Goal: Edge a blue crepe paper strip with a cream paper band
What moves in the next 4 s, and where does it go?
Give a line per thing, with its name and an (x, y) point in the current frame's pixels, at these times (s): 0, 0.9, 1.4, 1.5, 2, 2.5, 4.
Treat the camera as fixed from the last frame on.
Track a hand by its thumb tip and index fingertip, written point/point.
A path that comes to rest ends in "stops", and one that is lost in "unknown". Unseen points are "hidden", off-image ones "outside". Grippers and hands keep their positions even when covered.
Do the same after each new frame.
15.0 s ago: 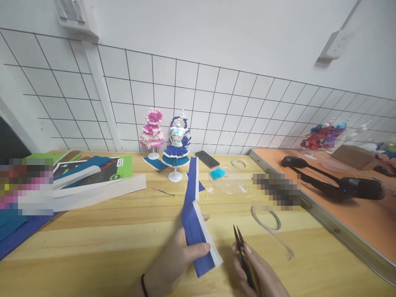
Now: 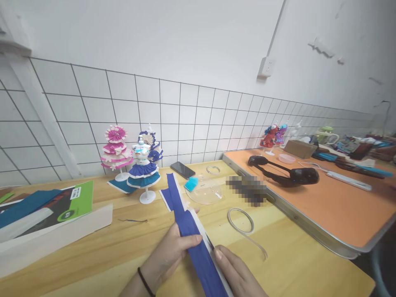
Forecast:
blue crepe paper strip with cream edge: (189, 228) (168, 213) (161, 215) (162, 214) (174, 220) (174, 220) (163, 217)
yellow-handled snips with black blades: (214, 249) (198, 236) (213, 219) (216, 211) (209, 228) (211, 212) (197, 238)
left hand: (204, 236)/(197, 207) (178, 214)/(168, 197) (169, 213)/(164, 199) (170, 215)/(167, 199) (185, 229)/(182, 208) (184, 226)/(180, 205) (169, 217)/(170, 199)
right hand: (216, 254)/(214, 272) (195, 229)/(199, 250) (212, 201)/(204, 214) (215, 199)/(207, 209) (198, 231)/(193, 233) (202, 213)/(198, 217) (210, 241)/(199, 236)

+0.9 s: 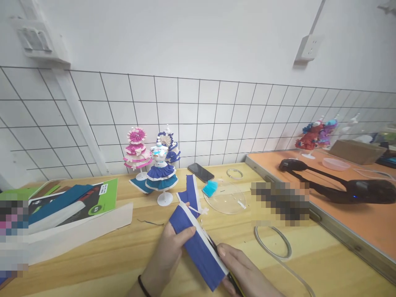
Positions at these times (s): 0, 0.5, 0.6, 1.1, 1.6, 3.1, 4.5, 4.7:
blue crepe paper strip with cream edge: (186, 221) (178, 222) (179, 222) (192, 230) (191, 230) (180, 226) (188, 227) (185, 226)
yellow-handled snips with black blades: (220, 255) (237, 235) (242, 226) (233, 247) (235, 226) (218, 253) (224, 249) (220, 253)
left hand: (196, 225)/(186, 203) (186, 222)/(182, 204) (188, 225)/(184, 204) (205, 245)/(200, 217) (204, 240)/(199, 213) (187, 228)/(188, 205) (200, 233)/(198, 217) (196, 229)/(194, 212)
right hand: (216, 246)/(221, 272) (236, 213)/(226, 227) (239, 211)/(229, 222) (220, 249)/(214, 250) (224, 227)/(218, 230) (233, 260)/(220, 250) (226, 238)/(223, 257) (222, 241)/(224, 266)

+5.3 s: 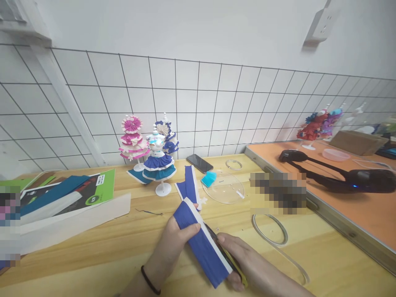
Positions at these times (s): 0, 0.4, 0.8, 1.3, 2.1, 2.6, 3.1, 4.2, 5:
blue crepe paper strip with cream edge: (188, 218) (191, 220) (192, 221) (192, 221) (193, 221) (193, 221) (192, 222) (195, 225) (195, 225)
yellow-handled snips with black blades: (224, 251) (218, 242) (218, 240) (218, 239) (217, 236) stops
left hand: (200, 222)/(197, 204) (204, 226)/(200, 207) (207, 228)/(202, 208) (207, 228)/(201, 208) (207, 227)/(200, 206) (207, 228)/(200, 207) (204, 222)/(198, 204) (208, 225)/(202, 209) (206, 220)/(202, 207)
right hand: (218, 233)/(223, 263) (218, 234)/(209, 243) (219, 236)/(208, 233) (218, 232)/(206, 237) (218, 233)/(213, 248) (218, 231)/(213, 247) (218, 234)/(209, 245) (217, 231)/(205, 231) (218, 233)/(206, 233)

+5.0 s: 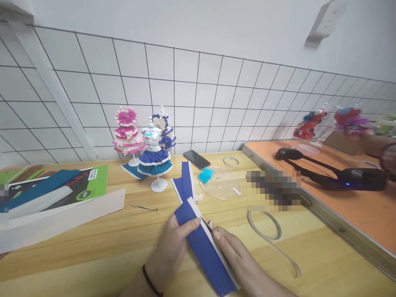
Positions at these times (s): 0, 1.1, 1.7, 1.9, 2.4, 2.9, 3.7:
left hand: (202, 217)/(199, 204) (206, 222)/(202, 206) (207, 223)/(201, 205) (203, 216)/(205, 207) (206, 221)/(206, 213) (208, 223)/(207, 217) (208, 223)/(207, 212)
right hand: (214, 229)/(202, 229) (215, 229)/(203, 233) (214, 228)/(210, 244) (214, 229)/(210, 245) (215, 230)/(203, 228) stops

